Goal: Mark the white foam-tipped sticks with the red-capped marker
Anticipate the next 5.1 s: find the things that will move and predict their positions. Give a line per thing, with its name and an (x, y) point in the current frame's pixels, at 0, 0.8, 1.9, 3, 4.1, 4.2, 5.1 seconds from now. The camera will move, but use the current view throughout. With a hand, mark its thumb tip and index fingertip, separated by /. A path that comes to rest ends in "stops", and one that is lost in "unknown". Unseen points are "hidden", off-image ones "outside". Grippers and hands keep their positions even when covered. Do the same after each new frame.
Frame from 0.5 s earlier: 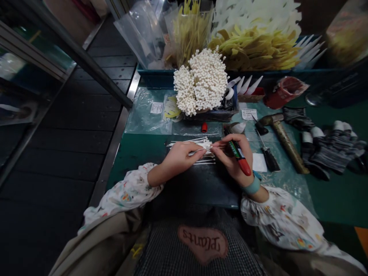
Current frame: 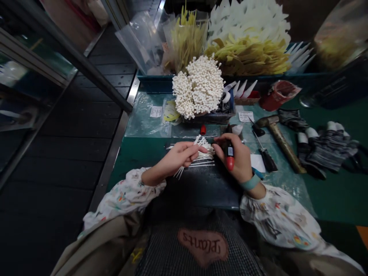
black marker with red end: (229, 153) (237, 154) (243, 154) (231, 167) (239, 176) (242, 177) (247, 171)
left hand: (202, 145)/(206, 155) (208, 157)/(203, 170) (208, 155)/(201, 160) (204, 149)/(197, 154) (202, 151)/(199, 156) (202, 149)/(198, 155) (177, 109)/(177, 106)
right hand: (213, 147)/(218, 141) (210, 150)/(221, 143) (226, 150)/(232, 143) (216, 156)/(214, 149) (213, 163)/(214, 162) (216, 163)/(217, 160) (224, 158)/(225, 154)

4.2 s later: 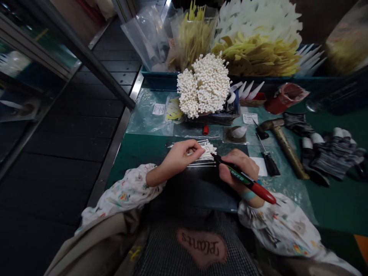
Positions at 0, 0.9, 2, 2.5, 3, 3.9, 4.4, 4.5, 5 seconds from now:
black marker with red end: (246, 180) (251, 174) (244, 178) (243, 178) (253, 169) (242, 158) (241, 158) (241, 158) (244, 154)
left hand: (204, 150)/(200, 155) (180, 108)/(180, 104) (178, 76)/(178, 75) (174, 67)/(177, 66) (201, 122)/(204, 127) (215, 152)/(208, 164) (215, 154)/(209, 167) (214, 154)/(208, 167) (212, 154)/(207, 165)
right hand: (218, 165)/(220, 162) (227, 160)/(229, 156) (222, 163)/(222, 162) (219, 165)/(220, 163) (234, 156)/(235, 147) (216, 149)/(224, 141) (216, 150)/(224, 142) (215, 150)/(226, 143) (218, 148)/(231, 141)

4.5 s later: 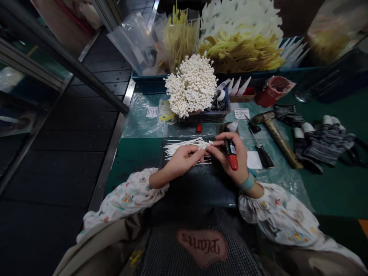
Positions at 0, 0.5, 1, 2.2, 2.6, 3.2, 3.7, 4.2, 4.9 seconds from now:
black marker with red end: (231, 153) (234, 148) (239, 152) (230, 153) (225, 148) (233, 153) (230, 151) (231, 152) (226, 154)
left hand: (206, 151)/(202, 164) (204, 151)/(201, 163) (201, 147)/(196, 157) (201, 149)/(199, 159) (187, 133)/(191, 140) (205, 150)/(209, 159) (205, 151)/(199, 166) (204, 155)/(198, 167) (204, 156)/(205, 167)
right hand: (206, 147)/(217, 140) (209, 145)/(221, 137) (223, 142)/(221, 134) (209, 145)/(215, 139) (207, 144)/(216, 141) (208, 146)/(217, 143) (206, 149)/(217, 142) (205, 148)/(216, 142) (204, 152)/(213, 143)

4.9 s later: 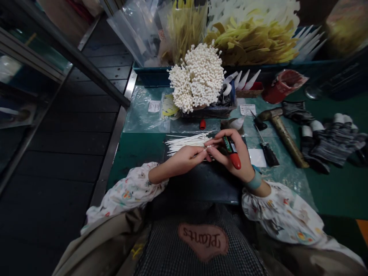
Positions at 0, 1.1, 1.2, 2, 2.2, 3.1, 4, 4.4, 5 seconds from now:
black marker with red end: (231, 151) (246, 168) (248, 170) (254, 171) (252, 158) (241, 153) (238, 158) (250, 146) (241, 148)
left hand: (208, 153)/(208, 164) (207, 149)/(208, 161) (207, 149)/(207, 161) (205, 146)/(204, 157) (200, 142)/(202, 139) (175, 105)/(176, 105) (148, 45)/(152, 52) (178, 109)/(185, 108) (214, 146)/(209, 156)

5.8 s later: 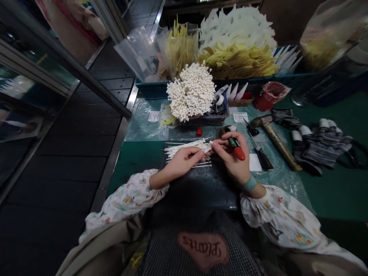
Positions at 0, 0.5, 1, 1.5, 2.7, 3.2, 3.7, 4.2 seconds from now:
black marker with red end: (235, 147) (235, 151) (249, 150) (259, 156) hidden (229, 187) (229, 187) (244, 179)
left hand: (208, 153)/(205, 163) (206, 152)/(204, 163) (203, 155)/(206, 156) (201, 163)/(205, 168) (203, 159)/(199, 169) (201, 160)/(198, 166) (202, 160)/(197, 163) (192, 147)/(197, 138)
right hand: (212, 145)/(223, 140) (210, 147)/(223, 142) (232, 142)/(234, 136) (230, 157)/(225, 163) unknown

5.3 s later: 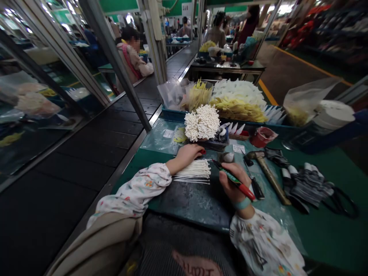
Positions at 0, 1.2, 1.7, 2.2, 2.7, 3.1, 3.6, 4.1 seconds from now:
black marker with red end: (235, 181) (221, 156) (230, 119) (223, 120) stops
small red marker cap: (202, 152) (199, 160) (226, 130) hidden hidden hidden hidden hidden
small bunch of white foam-tipped sticks: (193, 172) (193, 172) (198, 169) (197, 168) (197, 168) (198, 168) (200, 157) (201, 162)
left hand: (201, 155)/(204, 152) (202, 165)/(203, 159) (198, 183)/(199, 158) (192, 174)/(194, 166) (192, 172)/(194, 167) (194, 166)/(195, 167) (207, 164)/(205, 172) (208, 167)/(205, 157)
right hand: (221, 171)/(220, 168) (215, 156)/(215, 157) (227, 118)/(228, 119) (218, 121)/(222, 120) (234, 124)/(235, 118) (230, 157)/(228, 150) (223, 158)/(211, 146) (201, 164)/(195, 145)

